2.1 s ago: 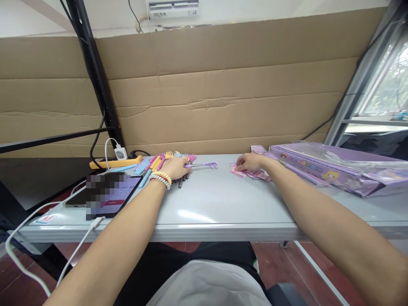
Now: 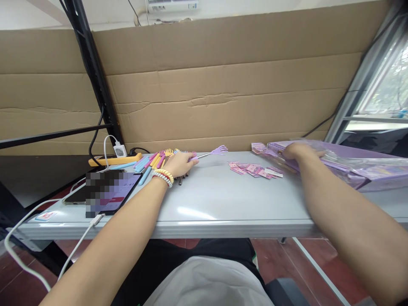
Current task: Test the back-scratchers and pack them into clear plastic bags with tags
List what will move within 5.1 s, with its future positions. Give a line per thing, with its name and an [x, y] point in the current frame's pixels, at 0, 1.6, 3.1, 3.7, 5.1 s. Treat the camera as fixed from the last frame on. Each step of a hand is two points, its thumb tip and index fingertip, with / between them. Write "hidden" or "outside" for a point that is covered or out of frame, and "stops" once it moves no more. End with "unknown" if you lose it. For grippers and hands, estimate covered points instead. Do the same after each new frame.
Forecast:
purple back-scratcher: [205, 155] [206, 157] [203, 153] [205, 149] [215, 149]
clear plastic bag: hidden [284, 146] [232, 135] [229, 135] [235, 132]
left hand: [198, 160]/[198, 157] [198, 161]/[198, 159] [195, 160]/[196, 156] [198, 153]/[201, 154] [202, 165]/[199, 167]

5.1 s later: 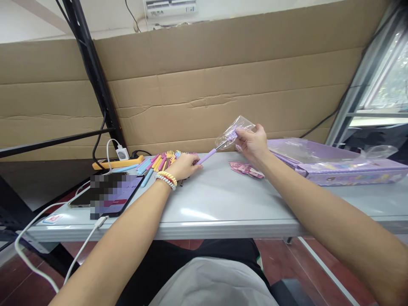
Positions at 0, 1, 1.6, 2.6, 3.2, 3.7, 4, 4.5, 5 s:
purple back-scratcher: [215, 150] [219, 144] [222, 143] [226, 142] [227, 143] [228, 142] [229, 142] stops
left hand: [202, 166]/[200, 168] [201, 164]/[202, 163] [205, 166]/[202, 168] [211, 163]/[207, 166] [206, 159]/[205, 159] [207, 160]/[205, 157] [209, 162]/[208, 161] [209, 163]/[207, 169] [210, 162]/[206, 166]
right hand: [236, 130]/[253, 120] [222, 144]/[223, 134] [217, 151]/[216, 142] [207, 170]/[204, 168] [227, 134]/[230, 136] [226, 133]/[228, 137] [220, 137]/[223, 141] [224, 135]/[228, 139] [223, 135]/[225, 139]

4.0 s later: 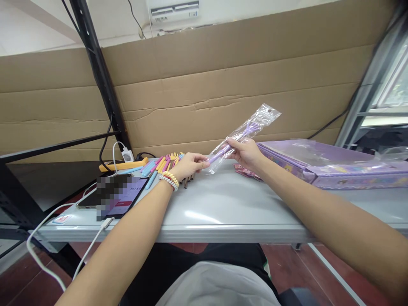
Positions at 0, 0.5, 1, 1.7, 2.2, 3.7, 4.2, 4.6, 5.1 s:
left hand: [212, 164]/[212, 163] [213, 165]/[211, 172] [214, 164]/[210, 168] [214, 167]/[215, 164] [212, 166]/[208, 170] [212, 176]/[212, 146] [215, 176]/[217, 156] [216, 173]/[218, 163] [213, 181]/[210, 176]
right hand: [224, 139]/[227, 142] [228, 137]/[232, 140] [226, 137]/[229, 141] [225, 140]/[227, 143] [226, 141]/[226, 144] [228, 136]/[231, 146] [224, 141]/[227, 150] [224, 141]/[226, 148] [217, 148]/[223, 152]

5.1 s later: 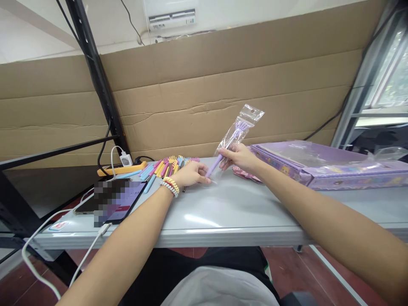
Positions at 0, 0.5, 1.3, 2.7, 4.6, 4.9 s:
purple back-scratcher: [226, 150] [222, 151] [220, 152] [203, 153] [206, 155] [207, 155]
clear plastic bag: [234, 140] [229, 142] [225, 145] [206, 147] [210, 150] [212, 150]
left hand: [212, 184]/[209, 179] [214, 185]/[202, 182] [217, 184]/[209, 180] [194, 172]/[196, 171] stops
right hand: [215, 151]/[221, 155] [210, 157]/[215, 159] [212, 157]/[215, 167] [243, 169]/[247, 171] unknown

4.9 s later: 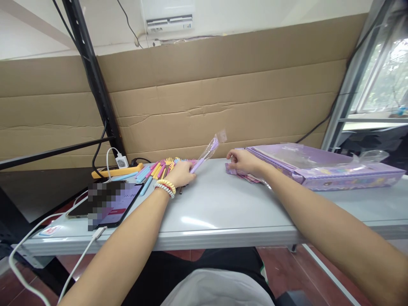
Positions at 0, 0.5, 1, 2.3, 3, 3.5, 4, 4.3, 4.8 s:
purple back-scratcher: [203, 157] [205, 158] [212, 161] stops
clear plastic bag: [208, 152] [210, 153] [216, 157] [218, 158] [219, 157] [217, 157] stops
pink paper tag: [231, 158] [228, 157] [233, 147] [245, 141] [245, 140] [239, 143] [236, 144] stops
right hand: [229, 167]/[229, 160] [231, 157]/[229, 155] [236, 147]/[237, 147] [246, 144]/[246, 134] [245, 146]/[247, 140] [235, 148]/[244, 143] [244, 147]/[236, 143] [243, 148]/[240, 144] [236, 151]/[235, 143]

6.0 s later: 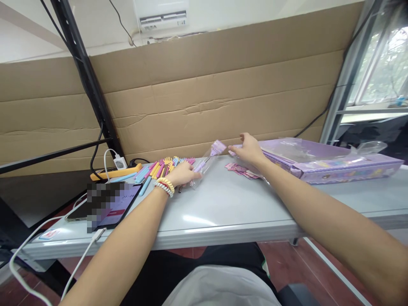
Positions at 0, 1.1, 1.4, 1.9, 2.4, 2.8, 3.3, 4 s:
purple back-scratcher: [204, 162] [204, 178] [204, 177] [208, 172] [208, 170] [208, 169] [206, 164] [206, 163]
clear plastic bag: [207, 161] [205, 176] [205, 176] [208, 173] [208, 171] [208, 170] [206, 164] [206, 163]
pink paper tag: [219, 147] [210, 161] [210, 161] [211, 159] [213, 158] [212, 157] hidden hidden
left hand: [202, 177]/[193, 180] [193, 167]/[193, 174] [194, 171]/[198, 172] [206, 182]/[203, 180] [210, 183]/[207, 177] [210, 176]/[208, 176] [202, 168]/[201, 175] [203, 165]/[201, 171]
right hand: [230, 148]/[237, 137] [204, 195]/[204, 186] [202, 187]/[205, 190] [203, 179]/[210, 182] [201, 178]/[209, 181] [202, 168]/[209, 172] [206, 159]/[214, 166] [215, 165]/[213, 162]

